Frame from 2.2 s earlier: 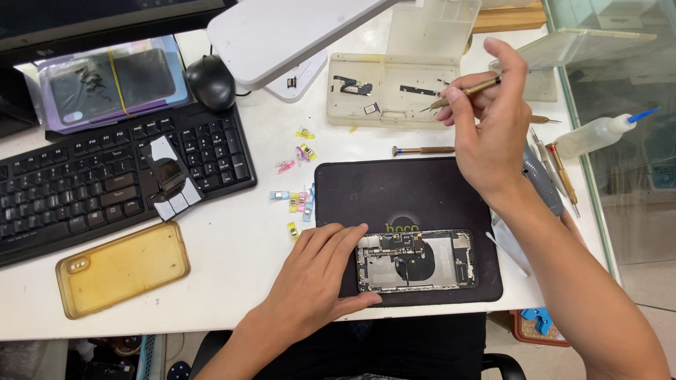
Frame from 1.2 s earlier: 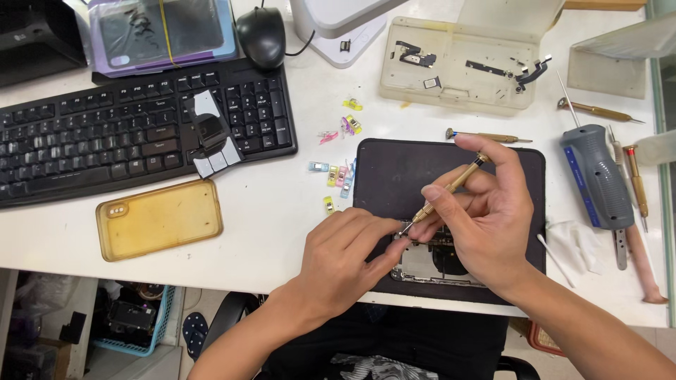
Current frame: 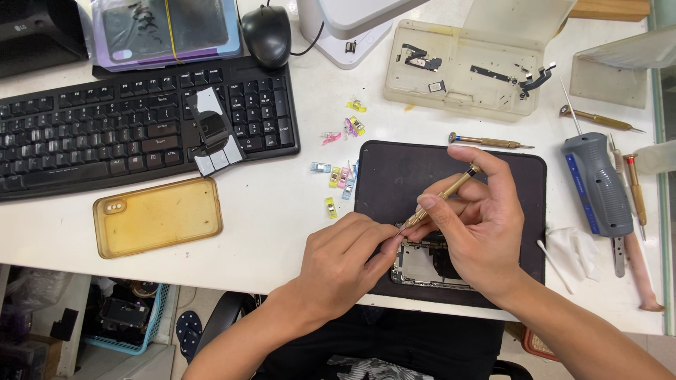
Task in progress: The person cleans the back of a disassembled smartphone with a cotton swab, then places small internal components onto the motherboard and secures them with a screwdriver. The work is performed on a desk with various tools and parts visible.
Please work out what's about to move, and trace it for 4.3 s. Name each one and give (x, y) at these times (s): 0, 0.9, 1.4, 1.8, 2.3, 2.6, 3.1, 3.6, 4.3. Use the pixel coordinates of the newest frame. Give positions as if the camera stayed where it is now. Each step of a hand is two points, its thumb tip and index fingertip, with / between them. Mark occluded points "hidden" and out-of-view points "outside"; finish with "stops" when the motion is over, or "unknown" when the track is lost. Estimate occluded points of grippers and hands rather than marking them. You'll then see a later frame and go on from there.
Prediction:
brass precision screwdriver with black and gold cap: (440, 197) (444, 206) (433, 226) (430, 222) (418, 226) (438, 240) hidden hidden hidden
left hand: (399, 240)/(393, 233) (397, 238)/(389, 233) (407, 288)/(395, 210) (409, 292)/(397, 211) (409, 289)/(398, 211) (408, 289)/(396, 211) (406, 290)/(393, 213) (405, 289)/(391, 209) (405, 292)/(380, 190)
right hand: (428, 198)/(452, 151) (427, 209)/(458, 163) (411, 230)/(436, 198) (410, 227)/(434, 195) (406, 244)/(420, 221) (410, 246)/(406, 233) (406, 244)/(410, 222) (405, 257)/(399, 221) (412, 252)/(394, 226)

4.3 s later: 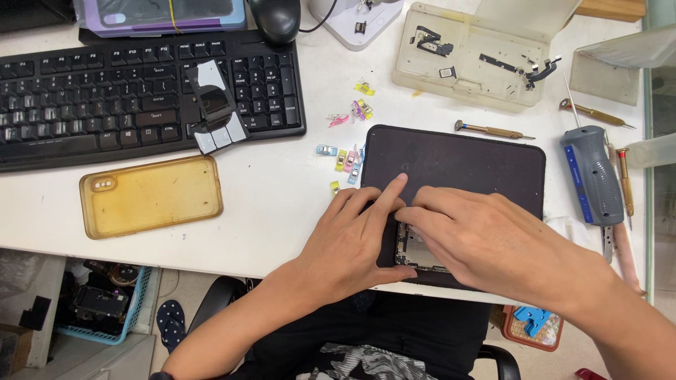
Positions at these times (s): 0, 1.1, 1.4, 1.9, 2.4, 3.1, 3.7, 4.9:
black flex cable with metal bracket: (542, 72) (542, 72) (542, 72) (542, 72) (542, 72) (542, 72) (543, 83) (423, 244)
left hand: (413, 282)/(397, 177) (410, 284)/(399, 180) (410, 283)/(398, 179) (412, 285)/(399, 178) (416, 286)/(406, 178) (412, 288)/(413, 191) (412, 292)/(412, 199) (419, 274)/(418, 197)
right hand: (427, 242)/(410, 214) (419, 241)/(420, 223) (430, 238)/(420, 215) (426, 238)/(417, 213) (419, 237)/(417, 199) (527, 191)/(547, 153) (553, 78)/(561, 82) (442, 254)/(446, 249)

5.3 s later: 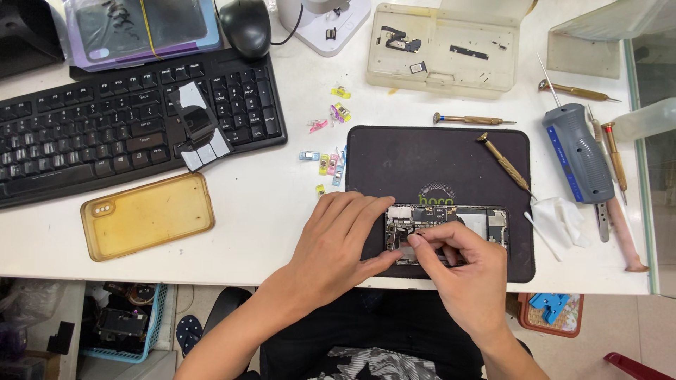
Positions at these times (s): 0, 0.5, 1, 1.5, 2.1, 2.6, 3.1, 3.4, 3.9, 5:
left hand: (398, 257)/(387, 199) (397, 257)/(385, 209) (399, 266)/(384, 205) (395, 258)/(390, 205) (396, 268)/(383, 217) (398, 262)/(379, 221) (398, 261)/(379, 219) (398, 261)/(378, 219) (400, 270)/(377, 217) (387, 278)/(382, 209)
right hand: (414, 241)/(418, 236) (410, 240)/(417, 241) (412, 237)/(417, 233) (414, 234)/(416, 236) (415, 235)/(414, 241) (414, 233)/(409, 238) (411, 235)/(414, 235) (412, 239)/(418, 224) (404, 266)/(407, 251) (395, 259)/(399, 246)

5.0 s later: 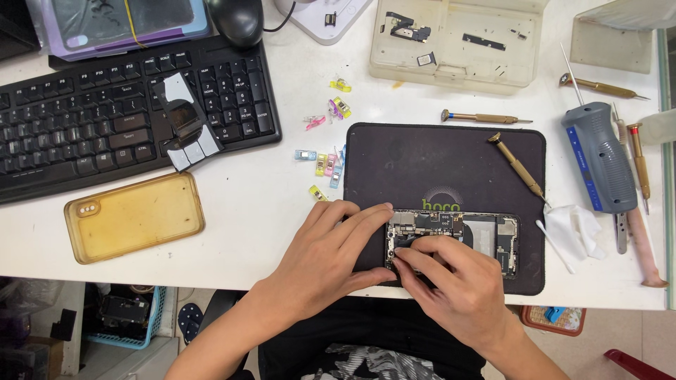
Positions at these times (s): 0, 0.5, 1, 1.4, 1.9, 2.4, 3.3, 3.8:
left hand: (389, 283)/(386, 212) (390, 283)/(383, 227) (392, 282)/(387, 216) stops
right hand: (398, 263)/(403, 250) (400, 267)/(401, 251) (400, 260)/(404, 246) (403, 254)/(402, 242) (403, 257)/(400, 247) (402, 256)/(398, 244) (433, 255)/(425, 237) (420, 251)/(412, 232)

